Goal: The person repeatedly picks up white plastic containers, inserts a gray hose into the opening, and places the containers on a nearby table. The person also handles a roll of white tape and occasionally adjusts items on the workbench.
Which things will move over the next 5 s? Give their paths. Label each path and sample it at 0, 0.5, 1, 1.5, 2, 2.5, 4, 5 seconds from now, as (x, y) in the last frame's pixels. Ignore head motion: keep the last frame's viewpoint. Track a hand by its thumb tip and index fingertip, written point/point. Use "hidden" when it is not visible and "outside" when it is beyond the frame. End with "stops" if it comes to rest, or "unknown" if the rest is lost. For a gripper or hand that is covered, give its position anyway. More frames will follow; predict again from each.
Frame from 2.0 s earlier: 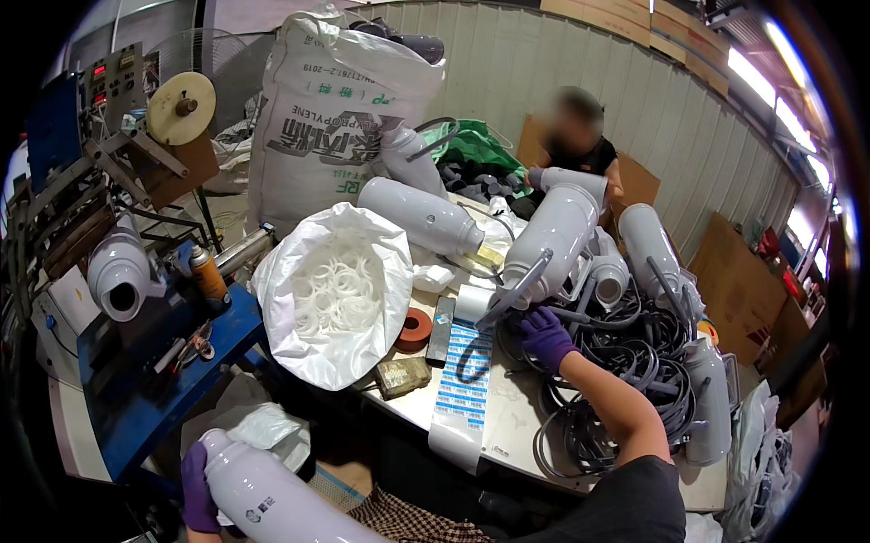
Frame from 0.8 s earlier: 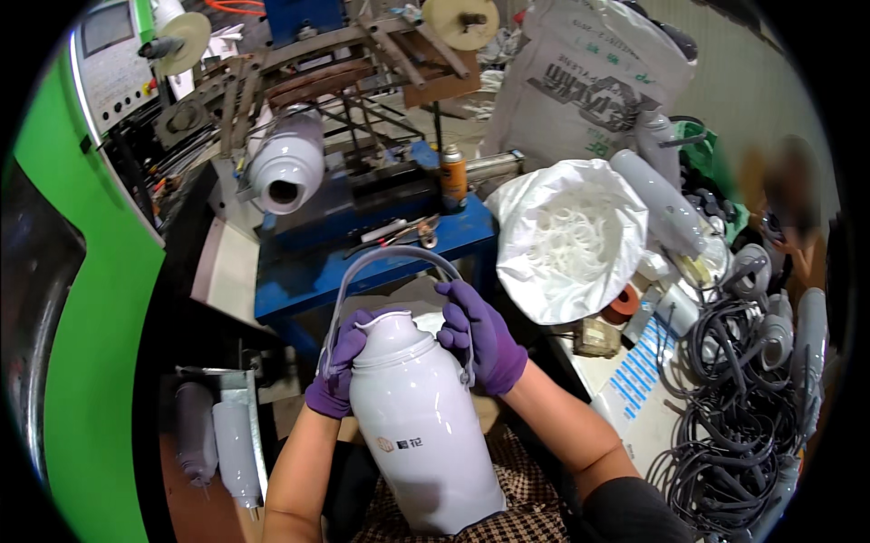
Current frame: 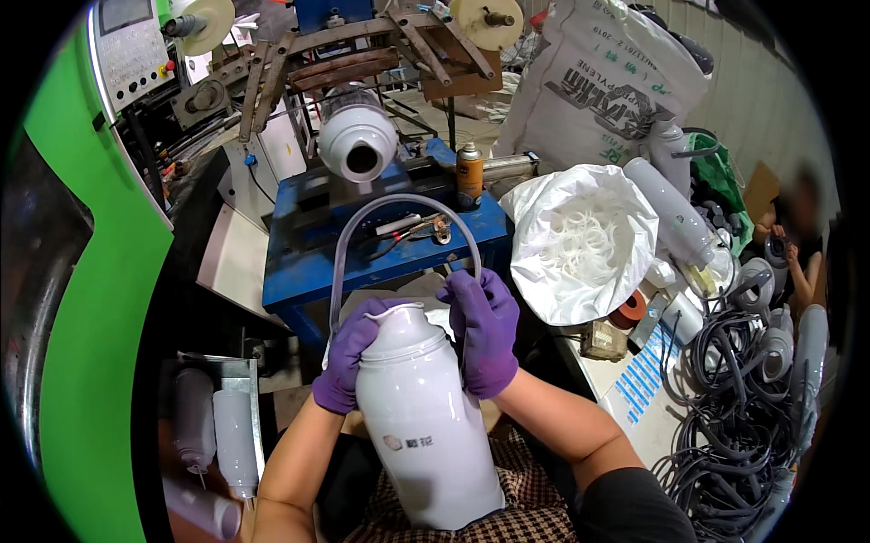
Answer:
white plastic jug: (424, 421) (370, 425) (237, 447) (313, 445) hidden hidden (771, 285) (771, 285)
white plastic jug: (235, 437) (235, 437) (235, 437) (235, 437) (235, 437) (221, 441) (405, 387) (382, 368)
gray curved plastic handle: (402, 198) (245, 274) (179, 406) (79, 393) hidden hidden hidden (799, 284)
left hand: (375, 323)/(402, 316) (301, 307)/(313, 271) (388, 384)/(389, 368) (339, 389)/(375, 385) (241, 502)/(255, 500) (216, 469)/(223, 477) (455, 417)/(450, 391) (403, 407)/(365, 380)
right hand: (456, 277)/(450, 283) (491, 289)/(436, 297) (491, 277)/(429, 296) (451, 304)/(421, 304) (672, 296)/(669, 287) unknown

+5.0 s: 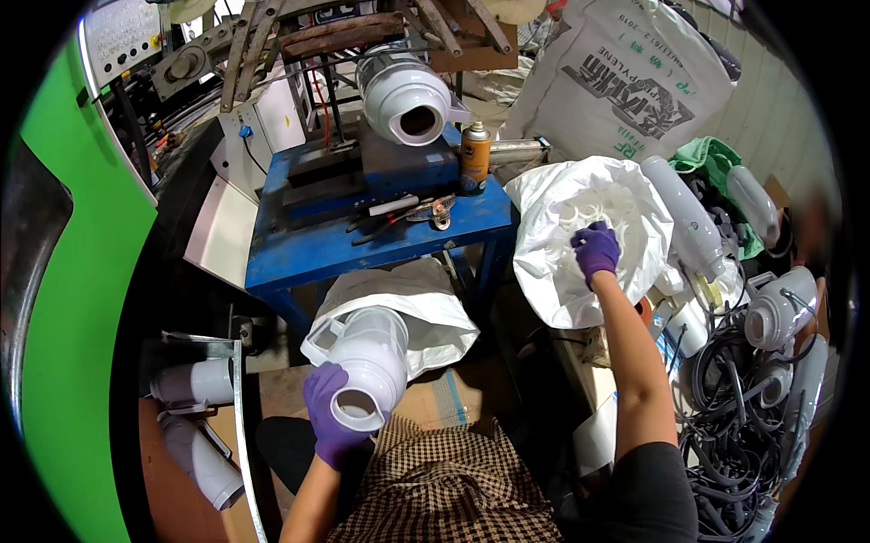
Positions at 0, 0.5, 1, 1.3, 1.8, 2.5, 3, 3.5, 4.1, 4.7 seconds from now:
white plastic jug: (404, 95) (404, 95) (404, 95) (404, 95) (404, 95) (404, 95) (404, 95) (404, 95) (404, 95) (422, 96)
white plastic jug: (367, 364) (413, 422) (415, 415) (419, 414) (398, 402) (421, 407) (574, 391) (571, 393) (561, 375) (302, 289)
white plastic ring: hidden (466, 454) (510, 381) (464, 424) (448, 431) hidden hidden hidden hidden hidden
left hand: (388, 406)/(348, 376) (433, 451)/(409, 412) (435, 439)/(412, 399) (438, 435)/(419, 396) (455, 437)/(452, 404) (438, 468)/(436, 446) (512, 461)/(538, 489) (497, 471)/(516, 502) (465, 489)/(481, 426) (312, 418)/(274, 396)
right hand: (578, 244)/(577, 241) (496, 456)/(482, 440) (512, 405)/(521, 401) (461, 444)/(455, 421) (450, 448)/(444, 439) (550, 445)/(557, 429) (621, 435)/(627, 432) (647, 338)/(645, 340) (651, 311)/(648, 311) (429, 169)/(440, 145)

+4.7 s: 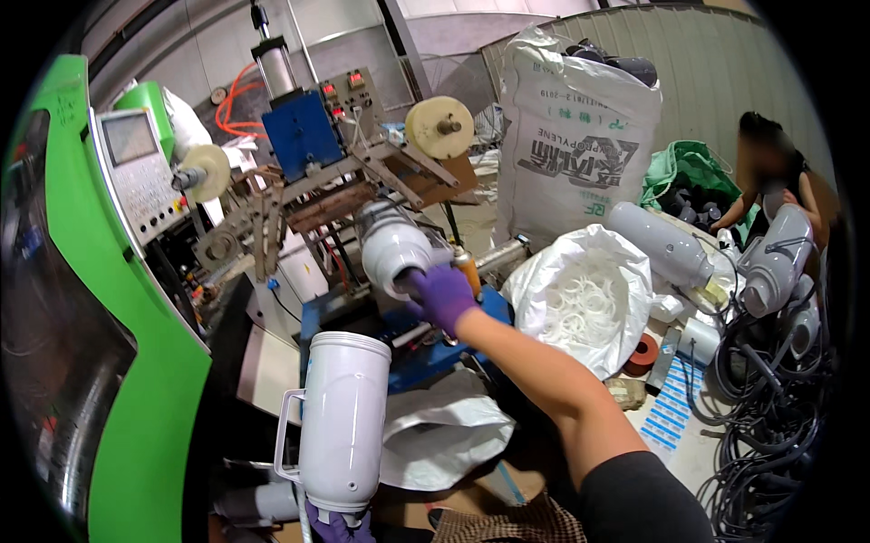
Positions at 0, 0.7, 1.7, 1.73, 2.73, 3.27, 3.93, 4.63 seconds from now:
white plastic jug: (396, 250) (413, 293) (480, 500) (482, 505) (475, 492) (475, 492) (462, 492) (456, 497)
white plastic jug: (343, 421) (310, 372) (386, 251) stops
gray curved plastic handle: hidden hidden hidden hidden hidden (455, 330) (430, 321) (417, 355)
left hand: (365, 516)/(330, 499) (325, 462)/(292, 446) (462, 501)/(498, 461) (467, 514)/(495, 482) (436, 410)/(449, 405) (424, 415)/(449, 405) (418, 417)/(440, 384) (414, 423)/(424, 404)
right hand: (414, 309)/(418, 288) (448, 360)/(450, 344) (513, 482)/(499, 461) (526, 460)/(514, 442) (720, 352)/(718, 344) (515, 373)/(496, 365) (475, 382)/(480, 388) (521, 370)/(472, 391)

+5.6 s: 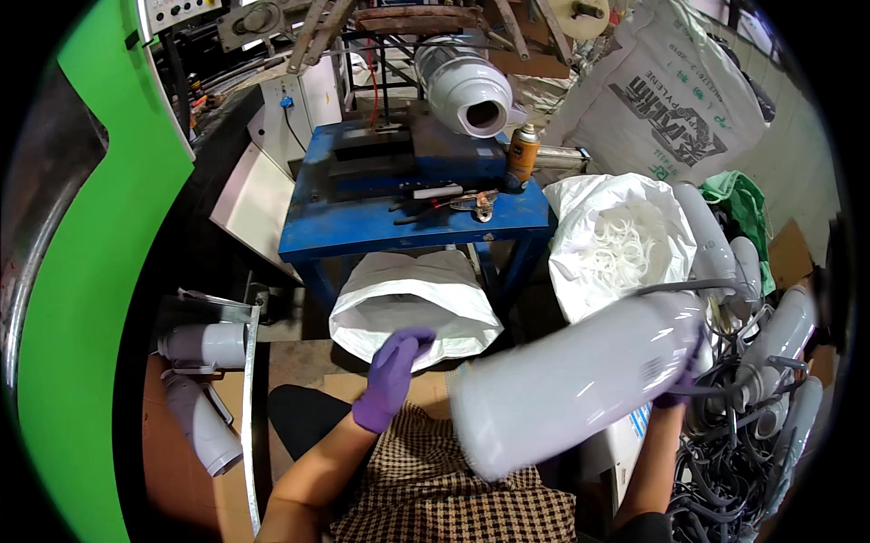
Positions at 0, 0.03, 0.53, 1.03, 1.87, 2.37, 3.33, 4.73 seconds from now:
white plastic jug: (578, 383) (615, 367) (777, 258) (767, 269) stops
white plastic jug: (203, 424) (203, 424) (203, 424) (203, 424) (203, 424) (203, 424) (202, 417) (400, 346)
gray curved plastic handle: (720, 285) (754, 290) (809, 286) (782, 335) stops
left hand: (418, 355)/(427, 333) (417, 361)/(423, 342) (412, 355)/(400, 354) (375, 351)/(372, 345) (396, 396)/(399, 379) (371, 352)/(361, 340) (204, 434)/(196, 434) (444, 412)/(415, 353)
right hand: (695, 341)/(679, 321) (712, 351)/(701, 329) (755, 306)/(760, 286) (503, 359)/(499, 355) (412, 267)/(420, 257) (399, 326)/(395, 309) (434, 406)/(422, 397) (467, 439)/(446, 409)

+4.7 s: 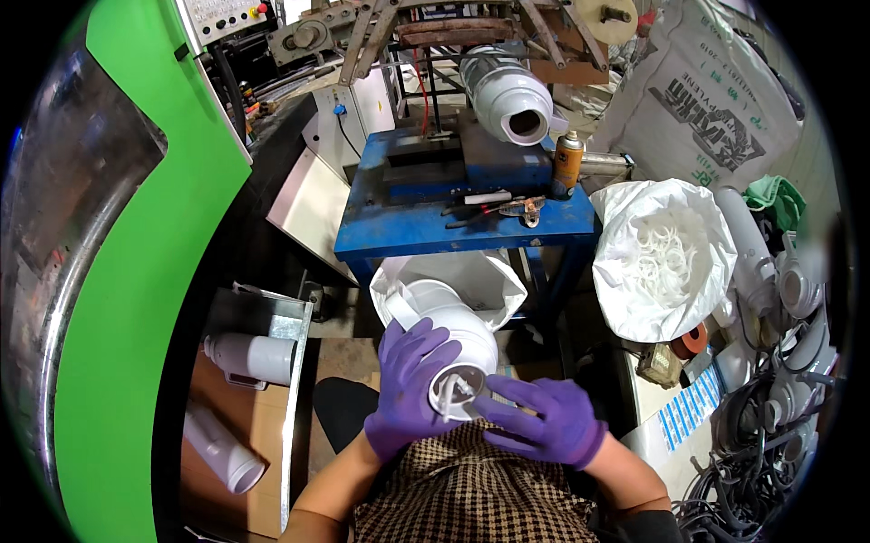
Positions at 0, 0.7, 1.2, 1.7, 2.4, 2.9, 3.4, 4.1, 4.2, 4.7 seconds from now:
white plastic jug: (442, 339) (458, 330) (449, 332) (434, 329) (450, 338) (442, 337) (442, 330) (394, 369) (400, 389) (436, 426)
left hand: (480, 407)/(456, 348) (482, 397)/(497, 371) (471, 375)/(466, 350) (447, 357)/(426, 320) (474, 373)/(465, 335) (475, 378)/(483, 346) (481, 368)/(472, 331) (391, 407)/(377, 346) (306, 380)/(320, 331) (309, 392)/(336, 345)
right hand: (500, 434)/(481, 403) (475, 422)/(481, 400) (465, 391)/(458, 374) (643, 278)/(647, 264) (484, 392)/(474, 362) (473, 389)/(470, 379) (511, 412)/(485, 390) (562, 386)/(559, 369) (527, 411)/(519, 393) (434, 444)/(423, 428)

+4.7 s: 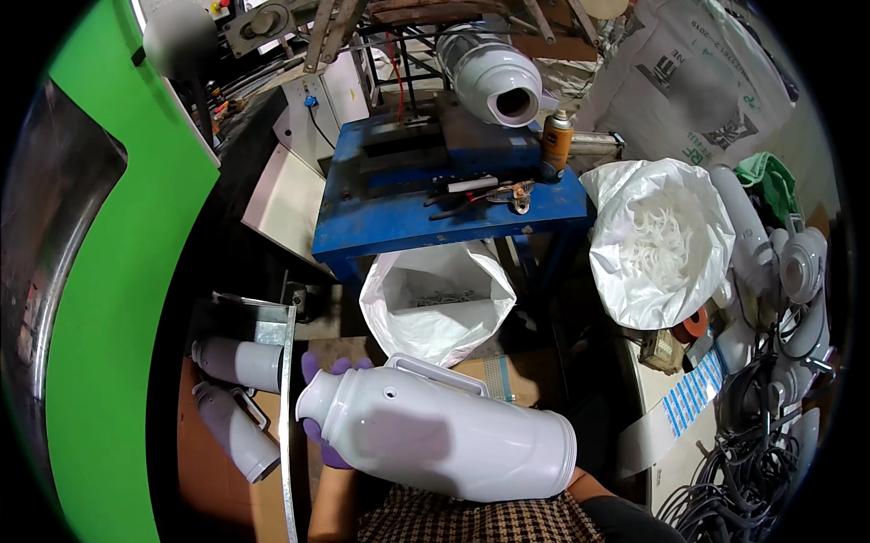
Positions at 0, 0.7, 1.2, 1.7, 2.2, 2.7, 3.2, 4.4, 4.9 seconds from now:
white plastic jug: (491, 79) (491, 79) (491, 79) (491, 79) (491, 79) (491, 79) (491, 79) (505, 413) (461, 388)
white plastic jug: (438, 434) (367, 402) (541, 356) (627, 331) (625, 332) (608, 332) (401, 313) (542, 63) (536, 77)
small blue and white sticker: hidden hidden hidden (664, 397) (642, 267) (645, 267) hidden hidden hidden
left hand: (301, 411)/(325, 357) (230, 432)/(251, 388) (455, 429)/(429, 371) (538, 426)/(562, 418) (555, 424)/(563, 434) (509, 434)/(541, 400) (318, 404)/(310, 375) (548, 170)/(546, 142) (466, 331)/(469, 327)
right hand: (437, 451)/(424, 435) (441, 326)/(454, 284) (664, 410)/(674, 403) (665, 400)/(670, 397) (648, 257)/(648, 272) (645, 258)/(649, 261) (507, 171)/(514, 133) (524, 423)/(529, 398) (633, 322)/(636, 330)

